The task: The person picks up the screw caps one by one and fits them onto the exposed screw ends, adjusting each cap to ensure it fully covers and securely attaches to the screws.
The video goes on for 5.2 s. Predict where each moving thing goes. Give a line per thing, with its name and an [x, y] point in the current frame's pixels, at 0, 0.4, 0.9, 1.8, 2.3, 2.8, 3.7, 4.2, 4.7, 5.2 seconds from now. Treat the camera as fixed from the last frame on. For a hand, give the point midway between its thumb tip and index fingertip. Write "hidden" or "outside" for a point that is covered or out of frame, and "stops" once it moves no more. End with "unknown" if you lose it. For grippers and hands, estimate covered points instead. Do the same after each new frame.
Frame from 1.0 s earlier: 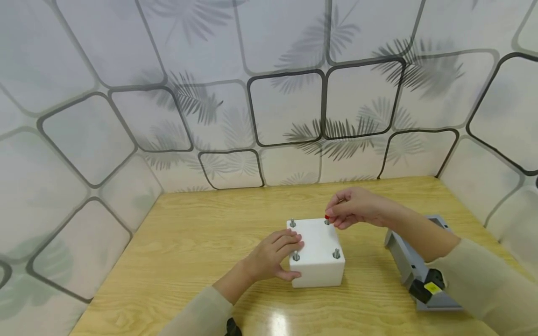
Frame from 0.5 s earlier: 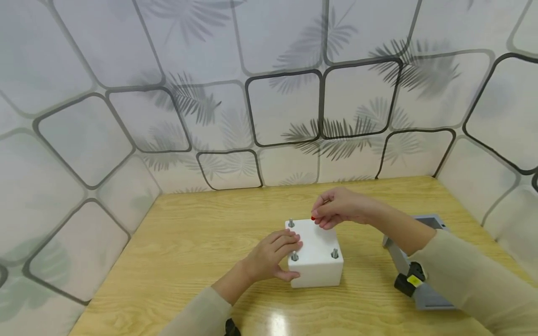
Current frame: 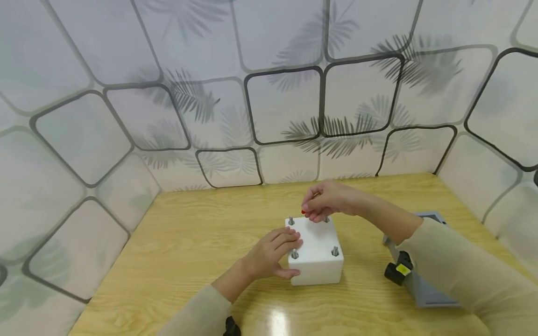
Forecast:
small red screw cap: [303, 213] [294, 216] [291, 219] stops
right hand: [304, 209] [296, 211] [292, 214] [290, 216] [290, 217] [290, 219] [292, 214] [295, 210] [303, 208] [309, 210]

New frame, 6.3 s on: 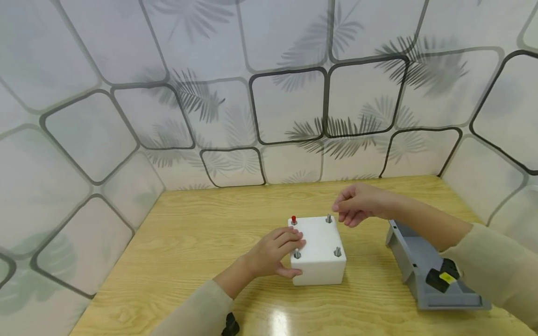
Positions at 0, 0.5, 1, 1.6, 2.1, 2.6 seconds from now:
right hand: [334, 211] [347, 214] [358, 216] [374, 218] [393, 215] [401, 217]

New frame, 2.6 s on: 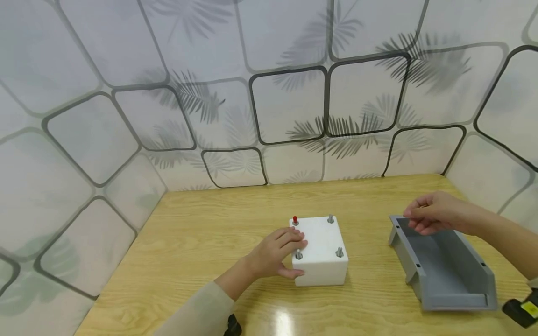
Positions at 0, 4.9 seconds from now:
right hand: [404, 216] [417, 271]

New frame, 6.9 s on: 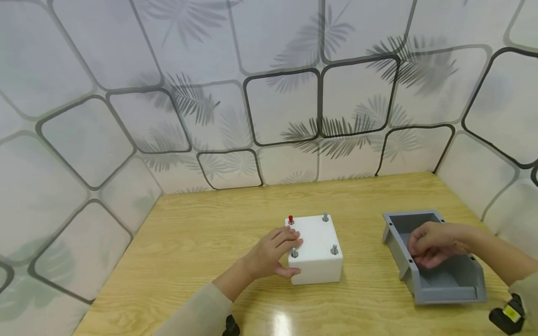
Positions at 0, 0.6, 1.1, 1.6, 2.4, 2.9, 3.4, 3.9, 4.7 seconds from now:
small red screw cap: [413, 257] [413, 248] [416, 241] [420, 237] [412, 235] [402, 234] [389, 232] [375, 230] [349, 231]
right hand: [411, 253] [411, 245] [415, 238] [419, 233] [413, 232] [404, 232] [390, 228] [376, 228] [349, 229]

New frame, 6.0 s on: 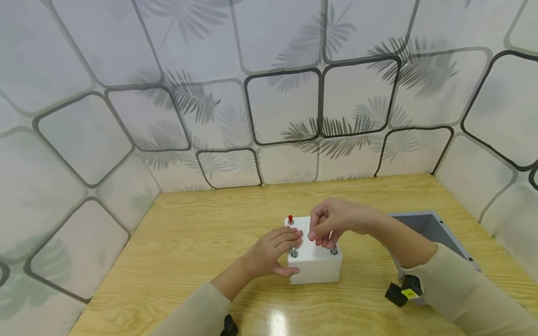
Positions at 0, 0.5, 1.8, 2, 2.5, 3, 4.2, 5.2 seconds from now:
small red screw cap: [311, 239] [300, 243] [293, 250] stops
right hand: [312, 236] [301, 239] [293, 246] [293, 246] [293, 247] [294, 249] [312, 235] [353, 227]

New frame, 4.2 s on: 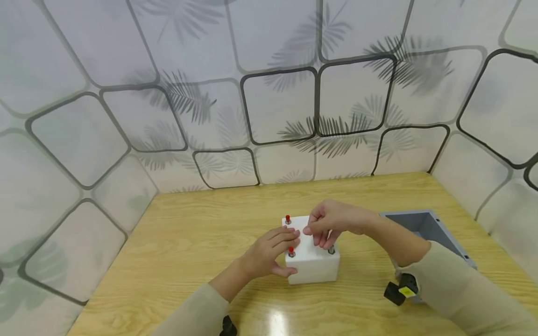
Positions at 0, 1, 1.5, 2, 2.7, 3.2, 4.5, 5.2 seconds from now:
right hand: [309, 234] [350, 225] [365, 223] [385, 224] [407, 221] [413, 219] [408, 223] [402, 232]

